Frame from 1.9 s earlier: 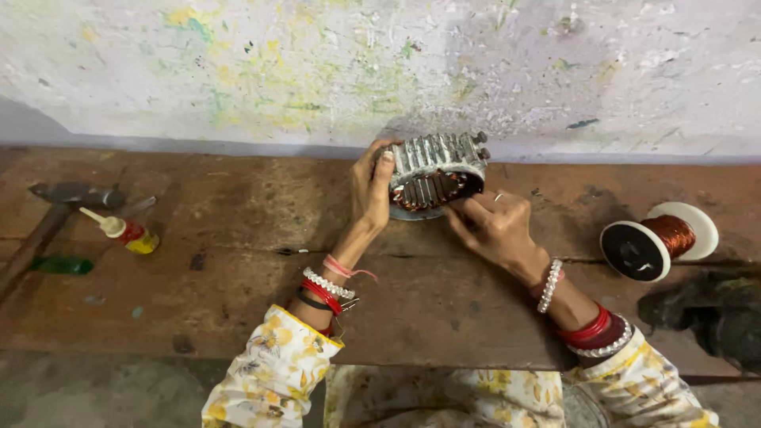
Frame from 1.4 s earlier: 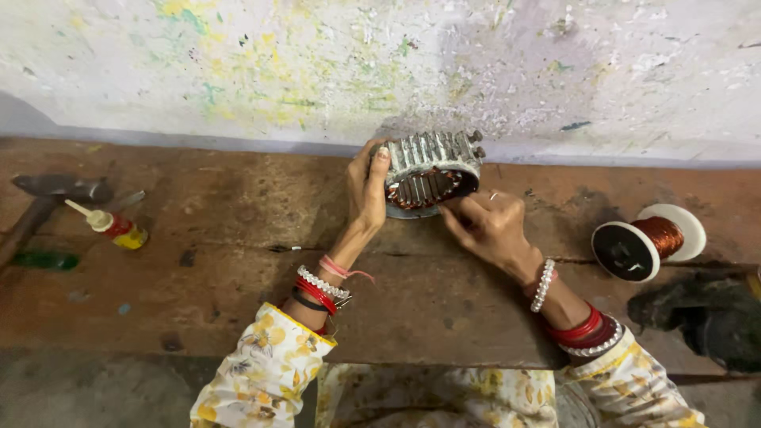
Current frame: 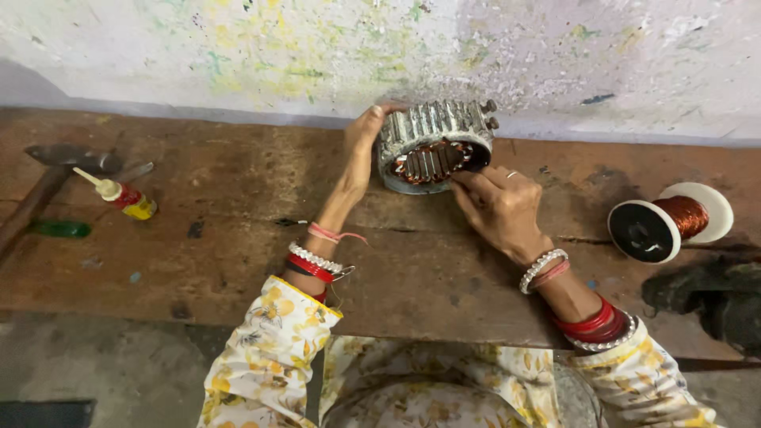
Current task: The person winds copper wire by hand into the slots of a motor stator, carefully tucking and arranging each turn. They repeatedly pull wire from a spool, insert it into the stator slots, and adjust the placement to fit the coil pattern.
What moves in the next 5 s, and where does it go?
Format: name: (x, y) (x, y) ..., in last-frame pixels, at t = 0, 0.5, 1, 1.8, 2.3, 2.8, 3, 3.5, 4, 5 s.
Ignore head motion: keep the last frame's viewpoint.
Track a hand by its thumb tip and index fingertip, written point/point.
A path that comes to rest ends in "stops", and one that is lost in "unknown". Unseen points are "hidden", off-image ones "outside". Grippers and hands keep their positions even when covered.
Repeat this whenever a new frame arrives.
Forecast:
thin copper wire strand: (451, 177) (452, 177) (456, 177) (412, 149) (412, 159) (426, 165) (432, 168) (494, 178) (534, 158) (428, 181)
left hand: (376, 112)/(403, 110) (426, 149)/(418, 122) (407, 128)/(409, 133) (400, 138)/(410, 129) (396, 155)/(413, 132) (397, 157)/(410, 135) (398, 154)/(417, 137) stops
right hand: (456, 184)/(459, 177) (459, 182)/(465, 179) (463, 181)/(466, 178) (439, 176)/(428, 159) (426, 166)/(417, 150) (433, 160)/(442, 169) (439, 164)/(453, 174) (497, 172)/(510, 180) (542, 163)/(550, 146) (431, 187)/(436, 184)

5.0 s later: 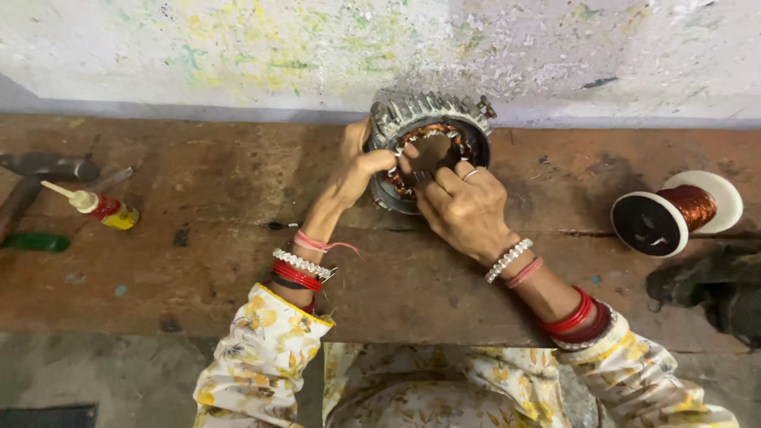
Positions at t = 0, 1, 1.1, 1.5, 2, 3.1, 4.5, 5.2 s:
thin copper wire strand: (419, 187) (401, 197) (401, 199) (406, 194) (416, 188) (441, 168) (421, 175) hidden
left hand: (388, 158)/(405, 138) (387, 163)/(403, 131) (392, 167)/(400, 139) (397, 167)/(408, 129) (398, 167)/(407, 128) (388, 167)/(405, 131) (397, 179)/(402, 133) (394, 181)/(405, 126)
right hand: (422, 193)/(427, 190) (407, 207)/(406, 191) (405, 209)/(402, 196) (412, 202)/(415, 192) (418, 196)/(427, 194) (446, 171)/(448, 164) (434, 189)/(431, 170) (421, 177)/(417, 157)

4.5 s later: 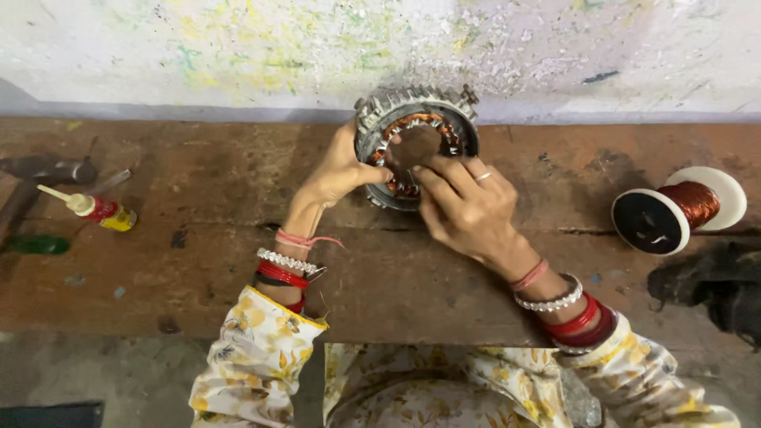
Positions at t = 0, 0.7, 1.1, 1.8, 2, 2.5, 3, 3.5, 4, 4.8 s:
thin copper wire strand: (414, 172) hidden hidden hidden hidden (421, 170) (439, 164) (483, 189) (619, 97) (571, 138)
left hand: (391, 177)/(396, 131) (389, 179)/(399, 124) (388, 180)/(399, 120) (390, 181)/(396, 115) (391, 186)/(399, 121) stops
right hand: (427, 186)/(424, 167) (415, 175)/(410, 155) (411, 177)/(406, 161) (418, 174)/(412, 164) (419, 176)/(420, 159) (436, 176)/(432, 170) (443, 166)/(430, 158) (506, 196)/(481, 180) (622, 103)/(615, 88) (592, 133)/(563, 129)

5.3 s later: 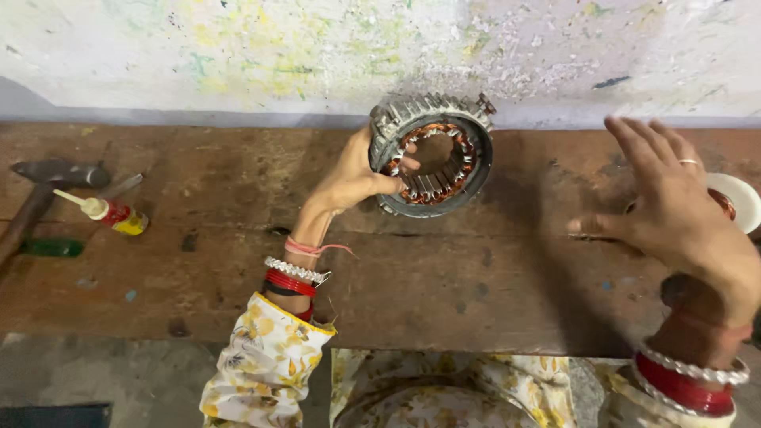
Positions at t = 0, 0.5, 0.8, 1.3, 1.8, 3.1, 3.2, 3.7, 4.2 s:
thin copper wire strand: (503, 165) (420, 184) (415, 193) (423, 180) (442, 163) (461, 166) (453, 170) (425, 199) (460, 166)
right hand: (580, 224)/(610, 120) (453, 196)/(427, 180) (429, 198)/(422, 192) (429, 181)/(443, 185) (449, 163)/(457, 164) (465, 165)/(459, 174) (456, 173)/(450, 174) (431, 198)/(440, 191) (468, 166)/(475, 165)

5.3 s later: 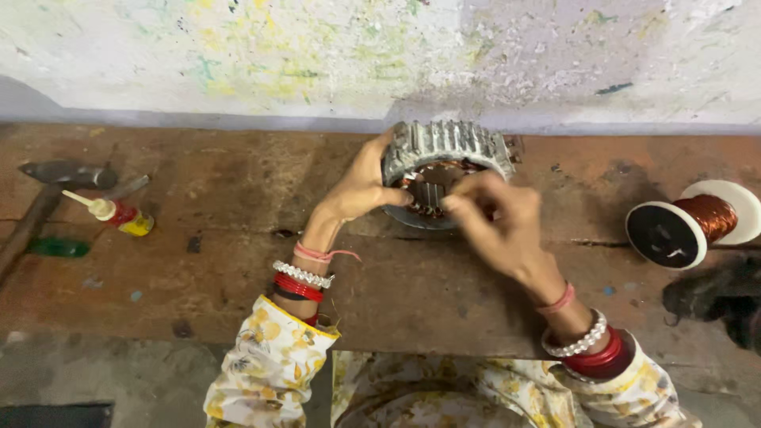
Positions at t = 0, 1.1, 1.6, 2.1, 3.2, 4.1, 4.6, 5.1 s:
grey finned motor stator with copper windings: (447, 172) (441, 164) (437, 158) (441, 161) (446, 166) (446, 165) stops
thin copper wire strand: (446, 199) (454, 181) (453, 176) (430, 169) (529, 168) (533, 167) (476, 166) (418, 165)
left hand: (410, 202)/(418, 129) (407, 190)/(418, 135) (403, 188)/(414, 132) (408, 193)/(416, 137) stops
right hand: (450, 197)/(455, 186) (463, 192)/(460, 179) (454, 181)/(463, 175) (434, 178)/(444, 173) (431, 188)/(434, 186) (432, 185)/(435, 189) (428, 172)/(428, 175) (421, 168)/(423, 165)

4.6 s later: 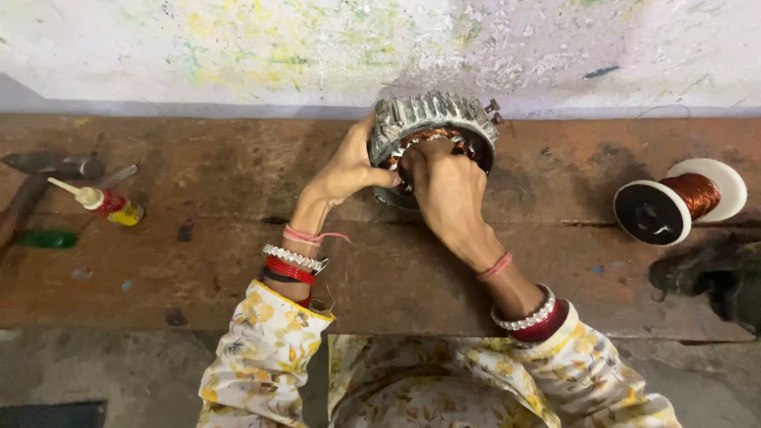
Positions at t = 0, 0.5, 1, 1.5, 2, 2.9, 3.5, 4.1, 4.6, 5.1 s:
thin copper wire strand: (464, 150) (405, 150) (419, 158) (414, 176) (415, 173) (538, 151) (640, 141) (425, 178) (437, 198) (520, 220)
right hand: (416, 158)/(416, 160) (409, 153)/(411, 150) (421, 163)/(427, 165) (397, 188)/(419, 167) (414, 174)/(424, 171) (546, 154)/(545, 146) (641, 151)/(646, 152) (438, 195)/(431, 176) (449, 206)/(446, 202) (531, 225)/(528, 217)

